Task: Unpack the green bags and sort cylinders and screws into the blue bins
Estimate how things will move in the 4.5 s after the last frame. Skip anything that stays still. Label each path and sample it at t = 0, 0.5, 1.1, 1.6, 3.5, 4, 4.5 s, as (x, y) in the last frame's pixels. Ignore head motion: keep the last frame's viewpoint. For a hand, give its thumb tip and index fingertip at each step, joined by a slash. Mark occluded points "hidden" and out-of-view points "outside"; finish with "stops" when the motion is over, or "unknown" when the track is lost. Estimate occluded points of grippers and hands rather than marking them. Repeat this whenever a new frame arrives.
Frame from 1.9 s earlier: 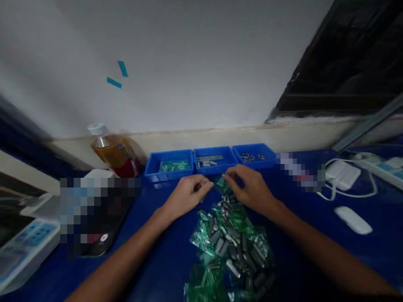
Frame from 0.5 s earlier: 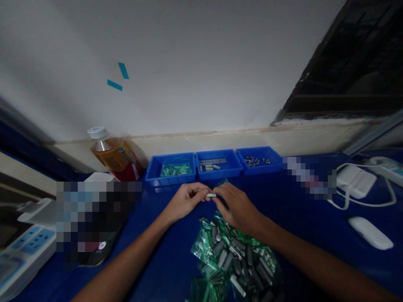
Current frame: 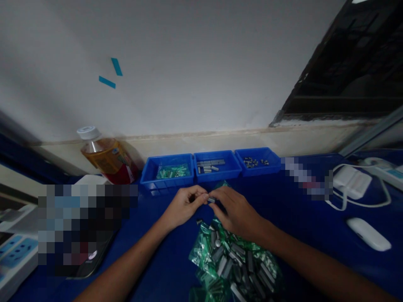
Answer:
grey metal cylinder: (211, 200) (220, 181) (229, 163) stops
small metal screw: hidden hidden hidden hidden (229, 207) (241, 217) (240, 224)
left hand: (210, 195)/(208, 202) (214, 205)/(215, 205) (204, 222)/(209, 218) (206, 215)/(204, 213) unknown
right hand: (213, 207)/(208, 202) (230, 159)/(229, 160) (229, 158)/(228, 159) (236, 214)/(229, 213) (234, 209)/(232, 211) (247, 222)/(243, 223) (251, 226)/(250, 238)

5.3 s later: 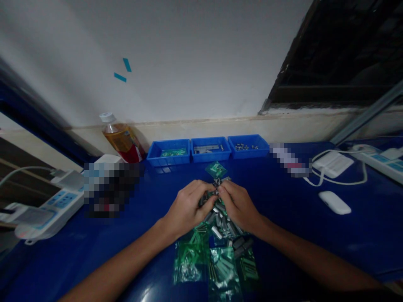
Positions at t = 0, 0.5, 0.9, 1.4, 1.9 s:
small metal screw: (216, 191) (210, 192) (211, 185) (209, 180) hidden
left hand: (215, 198)/(216, 194) (210, 191)/(206, 201) (210, 192)/(212, 186) (207, 178)/(207, 189) (209, 185)/(210, 192)
right hand: (220, 188)/(224, 202) (215, 197)/(209, 196) (215, 185)/(215, 194) (212, 184)/(209, 184) (235, 137)/(238, 139)

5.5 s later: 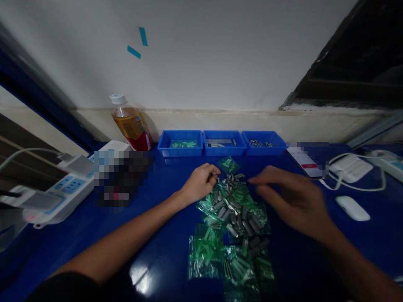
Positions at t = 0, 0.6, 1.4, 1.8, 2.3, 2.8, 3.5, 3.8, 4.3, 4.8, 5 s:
small metal screw: hidden (222, 177) (223, 165) (256, 138) hidden hidden hidden hidden hidden hidden hidden
small metal screw: hidden hidden hidden hidden hidden hidden (218, 162) (219, 162) (249, 137) hidden hidden
left hand: (213, 177)/(221, 176) (217, 184)/(221, 180) (218, 171)/(217, 174) (223, 176)/(226, 170) (221, 173)/(223, 171) (219, 163)/(218, 156) (220, 166)/(219, 164) (220, 165)/(219, 163) (222, 176)/(224, 175) (221, 166)/(217, 168) (225, 172)/(220, 173)

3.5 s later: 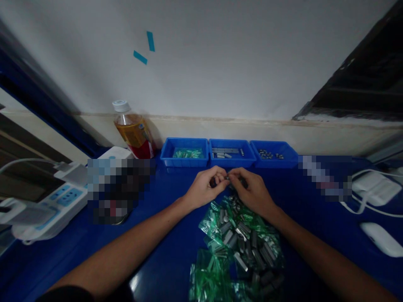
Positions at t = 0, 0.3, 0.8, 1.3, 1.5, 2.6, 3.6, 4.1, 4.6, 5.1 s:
small metal screw: (227, 177) (228, 176) (259, 147) hidden hidden hidden hidden hidden hidden hidden
small metal screw: hidden hidden hidden hidden (232, 189) (231, 184) (248, 166) (268, 153) hidden hidden
left hand: (229, 182)/(227, 179) (228, 181)/(228, 177) (230, 192)/(232, 190) (230, 182)/(225, 183) (234, 189)/(228, 189) (231, 186)/(229, 188) (232, 189)/(234, 188) (232, 199)/(236, 196) (232, 198)/(235, 198) (229, 180)/(230, 175)
right hand: (231, 177)/(228, 179) (230, 177)/(229, 178) (260, 147)/(262, 150) (245, 172)/(244, 167) (233, 194)/(233, 193) (237, 188)/(233, 187) (253, 168)/(252, 169) (270, 153)/(267, 153) (268, 151)/(266, 150) (234, 191)/(230, 186)

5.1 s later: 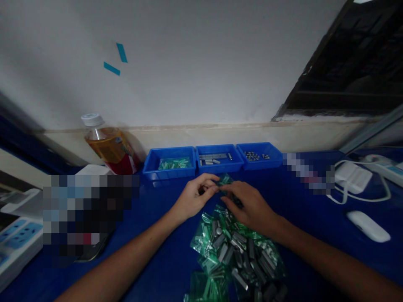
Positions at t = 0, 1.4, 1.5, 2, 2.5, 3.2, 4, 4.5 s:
small metal screw: (219, 188) (219, 188) (219, 188) (220, 188) (219, 189) (257, 155) hidden hidden
left hand: (218, 188)/(219, 183) (218, 192)/(220, 187) (219, 191)/(218, 188) (218, 191)/(218, 183) (219, 189)/(217, 191) (224, 210)/(226, 208) (220, 190)/(216, 189) (220, 191)/(215, 188)
right hand: (225, 200)/(220, 194) (224, 190)/(221, 193) (223, 190)/(220, 191) (224, 191)/(221, 192) (222, 193)/(220, 189) (258, 156)/(260, 158) (222, 203)/(217, 199) (222, 194)/(220, 196)

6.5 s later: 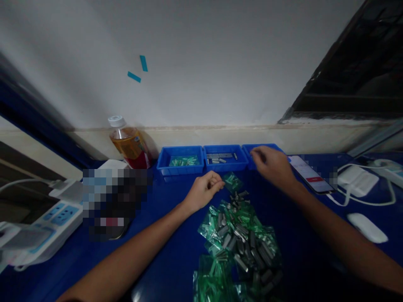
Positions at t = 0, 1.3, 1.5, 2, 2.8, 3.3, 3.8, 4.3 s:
small metal screw: (224, 183) (257, 152) hidden hidden hidden hidden hidden hidden
left hand: (224, 183)/(221, 184) (229, 199)/(230, 198) (227, 204)/(232, 205) (225, 187)/(224, 187) (225, 186)/(223, 181) (225, 186)/(223, 185) (224, 187)/(224, 182) (225, 186)/(223, 189)
right hand: (251, 156)/(250, 155) (256, 154)/(258, 157) (267, 152)/(269, 154) (263, 150)/(266, 150) (227, 183)/(225, 186) (227, 186)/(225, 187) (228, 185)/(227, 188) (234, 179)/(233, 180)

